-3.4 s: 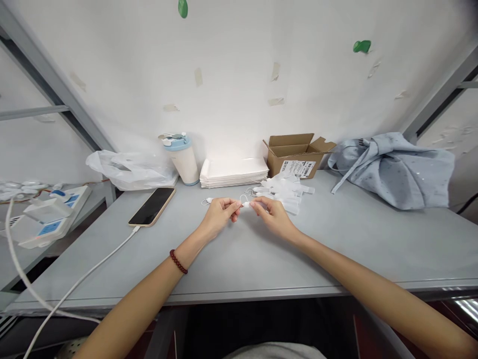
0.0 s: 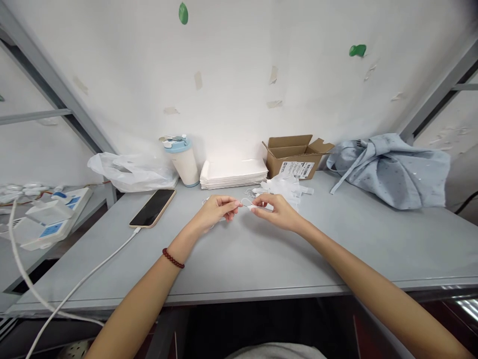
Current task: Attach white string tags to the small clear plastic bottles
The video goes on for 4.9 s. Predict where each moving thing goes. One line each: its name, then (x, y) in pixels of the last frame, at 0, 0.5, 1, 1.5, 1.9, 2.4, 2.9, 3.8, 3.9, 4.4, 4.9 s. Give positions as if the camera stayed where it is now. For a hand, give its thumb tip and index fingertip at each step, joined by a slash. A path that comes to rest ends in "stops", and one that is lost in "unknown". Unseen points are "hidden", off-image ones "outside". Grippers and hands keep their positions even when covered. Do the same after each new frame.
small clear bottle with white cap: (256, 208) (256, 209) (256, 209) (256, 210) (256, 210) (255, 212) (254, 212) (224, 217) stops
left hand: (243, 203)/(241, 209) (243, 204)/(244, 209) (243, 204)/(244, 210) (245, 207)/(244, 213) (246, 209)/(243, 217) (248, 210)/(242, 220) (249, 212)/(244, 221) (211, 209)/(210, 213) (208, 207)/(207, 213) (208, 205)/(205, 213) (211, 205)/(207, 213)
right hand: (252, 209)/(252, 211) (252, 208)/(252, 211) (252, 208)/(251, 212) (252, 211)/(254, 215) (252, 211)/(255, 215) (251, 212)/(255, 216) (251, 214)/(254, 216) (268, 196)/(258, 195) (268, 197)/(257, 196) (263, 198)/(257, 195) (267, 195)/(262, 193)

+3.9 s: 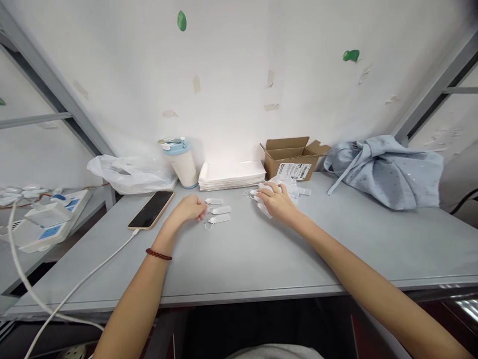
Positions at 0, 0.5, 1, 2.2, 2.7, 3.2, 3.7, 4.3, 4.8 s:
small clear bottle with white cap: hidden hidden (268, 188) (248, 195) (248, 194) (247, 198) (247, 198) (246, 199) (249, 201)
left hand: (207, 209)/(205, 215) (206, 206)/(204, 215) (210, 206)/(206, 215) (223, 195)/(226, 183) (230, 199)/(232, 201) (233, 199)/(232, 209) (233, 200)/(232, 209) (232, 200)/(231, 210) (236, 205)/(235, 214)
right hand: (266, 198)/(256, 197) (261, 200)/(255, 197) (265, 196)/(260, 194) (256, 194)/(256, 193) (257, 193)/(257, 193) (255, 195)/(255, 196) (255, 195)/(255, 196) (254, 197)/(253, 197) (252, 200)/(248, 199)

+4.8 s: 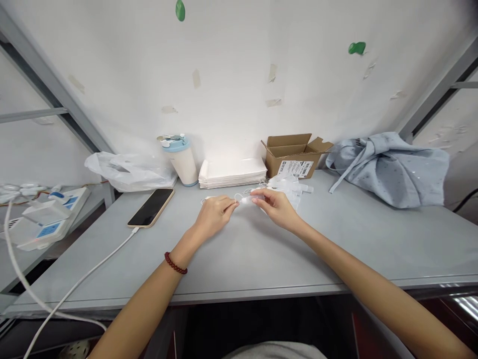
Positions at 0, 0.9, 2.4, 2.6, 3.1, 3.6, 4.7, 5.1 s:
small clear bottle with white cap: (249, 199) (253, 198) (221, 198) (221, 202) stops
small clear bottle with white cap: hidden hidden (264, 205) (263, 205) (252, 202) stops
left hand: (237, 203)/(236, 212) (241, 206)/(241, 206) (212, 197)/(207, 203) (213, 203)/(207, 209) (225, 197)/(224, 200) (231, 194)/(231, 203) (235, 203)/(238, 210) (235, 202)/(238, 209)
right hand: (253, 198)/(249, 197) (256, 198)/(251, 194) (261, 206)/(262, 205) (259, 211)/(260, 208) (252, 203)/(248, 205) (251, 202)/(246, 205) stops

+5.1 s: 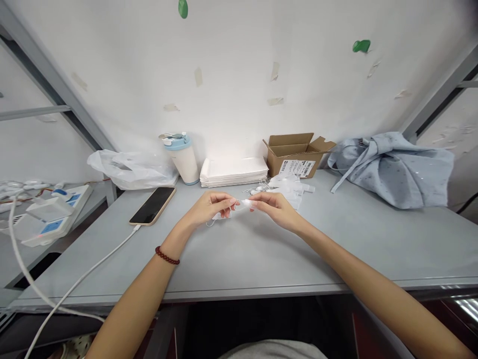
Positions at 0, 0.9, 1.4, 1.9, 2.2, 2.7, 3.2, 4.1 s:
small clear bottle with white cap: (251, 203) (253, 207) (252, 211) (252, 209) (252, 208) (252, 211) (229, 194) (222, 200)
left hand: (236, 201)/(239, 208) (240, 208)/(238, 218) (242, 214)/(240, 224) (242, 210)/(241, 220) (240, 207)/(239, 215) (245, 213)/(243, 221) (217, 194)/(217, 202) unknown
right hand: (252, 202)/(245, 206) (251, 205)/(248, 213) (251, 210)/(247, 216) (251, 208)/(247, 214) (251, 206)/(248, 212) (251, 210)/(250, 215) (262, 194)/(261, 193) (260, 201)/(257, 199)

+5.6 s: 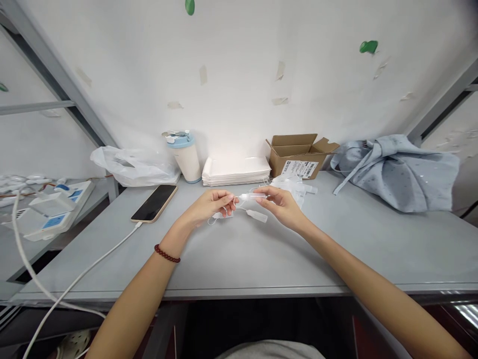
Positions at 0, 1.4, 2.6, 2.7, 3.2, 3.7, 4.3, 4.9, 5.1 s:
small clear bottle with white cap: (252, 197) (252, 202) (253, 203) (253, 203) (253, 205) (227, 187) (223, 200) hidden hidden
small clear bottle with white cap: (257, 215) (257, 215) (257, 215) (257, 215) (257, 215) (255, 215) (258, 203) (252, 204) (252, 204)
left hand: (236, 195)/(237, 205) (242, 202)/(239, 212) (243, 202)/(238, 211) (244, 204)/(239, 212) (243, 206)/(240, 214) (217, 188)/(214, 195) (217, 206)/(213, 212) (233, 192)/(230, 205) (235, 198)/(229, 209)
right hand: (257, 198)/(253, 195) (256, 203)/(253, 201) (257, 204)/(254, 201) (258, 205)/(254, 202) (255, 207)/(251, 204) (251, 217)/(252, 210) (260, 207)/(260, 206) (253, 208)/(250, 206) (253, 208)/(250, 206)

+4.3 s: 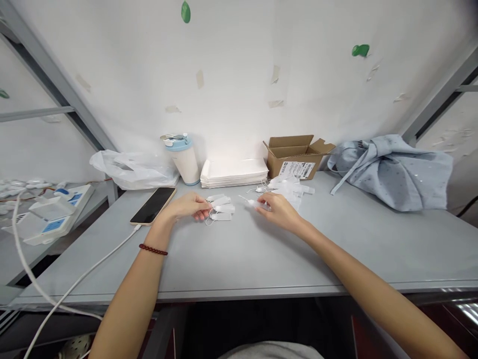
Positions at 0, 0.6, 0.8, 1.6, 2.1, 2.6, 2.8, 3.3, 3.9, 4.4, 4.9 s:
left hand: (216, 208)/(211, 214) (230, 193)/(228, 207) (233, 199)/(227, 211) (236, 196)/(232, 207) (236, 197)/(232, 208) (238, 197)/(233, 207) (240, 196)/(233, 207) (242, 200)/(236, 210) (238, 194)/(235, 208) (242, 201)/(237, 213) (240, 199)/(236, 210)
right hand: (258, 208)/(258, 207) (251, 209)/(248, 207) (250, 209)/(248, 207) (248, 210)/(247, 207) (249, 207)/(247, 204) (249, 207)/(247, 205) (250, 209)/(248, 206) (251, 211)/(248, 208) (250, 209)/(247, 205) stops

